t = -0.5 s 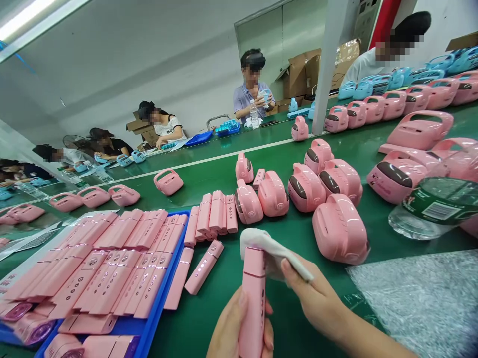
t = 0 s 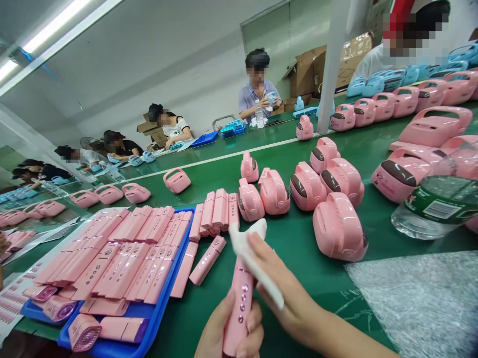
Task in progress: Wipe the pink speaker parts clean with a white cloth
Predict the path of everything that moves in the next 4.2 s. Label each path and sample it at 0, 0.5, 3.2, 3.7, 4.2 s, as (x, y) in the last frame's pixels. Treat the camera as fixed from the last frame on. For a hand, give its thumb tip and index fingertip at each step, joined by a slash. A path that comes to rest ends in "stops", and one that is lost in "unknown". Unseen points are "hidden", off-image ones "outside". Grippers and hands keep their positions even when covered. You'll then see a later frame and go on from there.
white cloth: (254, 259) (272, 248) hidden hidden (277, 237)
pink stick microphone: (240, 303) (251, 294) hidden hidden hidden
pink speaker with handle: (177, 181) (177, 181) (185, 178) (178, 166) (234, 241)
left hand: (240, 293)/(253, 327) (246, 287)/(269, 286) (178, 177)/(177, 177) (167, 151)/(172, 147) (245, 232)/(241, 230)
right hand: (258, 285)/(244, 253) (278, 242)/(264, 232) unknown

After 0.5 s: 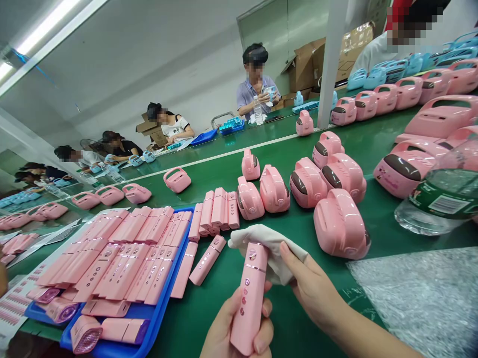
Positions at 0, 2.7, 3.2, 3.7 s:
white cloth: (270, 249) hidden hidden (277, 236)
pink speaker with handle: (177, 180) (184, 177) (174, 166) (228, 246)
left hand: (244, 289)/(268, 287) (176, 177)/(176, 177) (162, 151)/(167, 146) (243, 232)/(239, 230)

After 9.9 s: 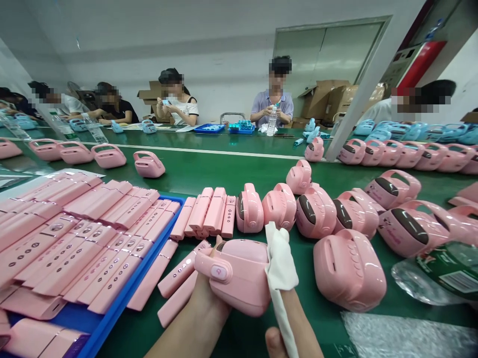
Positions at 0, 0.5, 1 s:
white cloth: (281, 273) (275, 300) (291, 287)
pink speaker with handle: hidden (215, 291) (234, 319)
right hand: (264, 327)/(276, 270) (254, 293)/(255, 264) (285, 310)/(272, 278)

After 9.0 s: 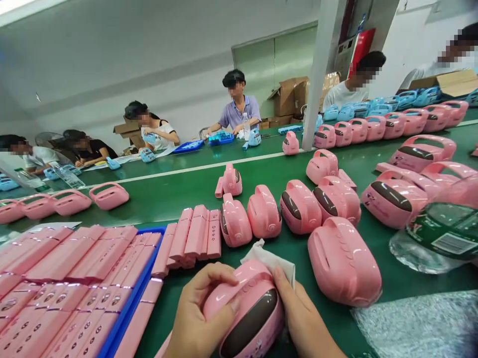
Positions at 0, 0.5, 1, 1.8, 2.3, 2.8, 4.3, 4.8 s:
white cloth: (270, 264) (274, 270) (278, 274) (264, 273) (244, 303) (218, 343) hidden (281, 280)
pink speaker with handle: (245, 310) (239, 310) (237, 312) (227, 309) (221, 308) (232, 288) (231, 332) (241, 343)
left hand: (236, 298)/(234, 287) (239, 303)/(250, 262) (234, 288)/(249, 279) (219, 263)/(216, 303) (218, 264)/(231, 274) (215, 258)/(225, 267) (201, 274)/(212, 257) (239, 350)/(254, 332)
right hand: (275, 264)/(259, 263) (266, 261)/(253, 257) (267, 264)/(255, 256) (259, 286)/(253, 252) (250, 335)/(225, 300) outside unknown

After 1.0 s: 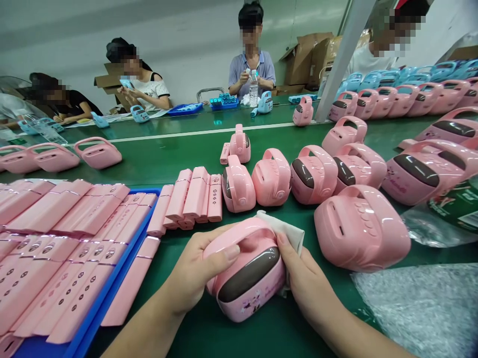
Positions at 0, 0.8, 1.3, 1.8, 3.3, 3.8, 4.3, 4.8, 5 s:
white cloth: (287, 237) (272, 235) (251, 262) (220, 296) hidden (290, 242) (271, 270) (281, 259) (280, 259)
pink speaker with handle: (245, 271) (234, 267) (226, 265) (237, 247) (238, 289) (255, 303) (249, 322) (263, 309) (265, 309)
left hand: (243, 247)/(259, 239) (224, 221)/(221, 260) (222, 223)/(238, 233) (218, 216)/(229, 227) (203, 231)/(217, 214) (255, 312)/(268, 291) (281, 349)/(298, 339) (285, 324)/(291, 309) (288, 325)/(288, 297)
right hand: (277, 226)/(261, 219) (266, 247)/(260, 214) (255, 291)/(231, 258) (232, 325)/(211, 316) unknown

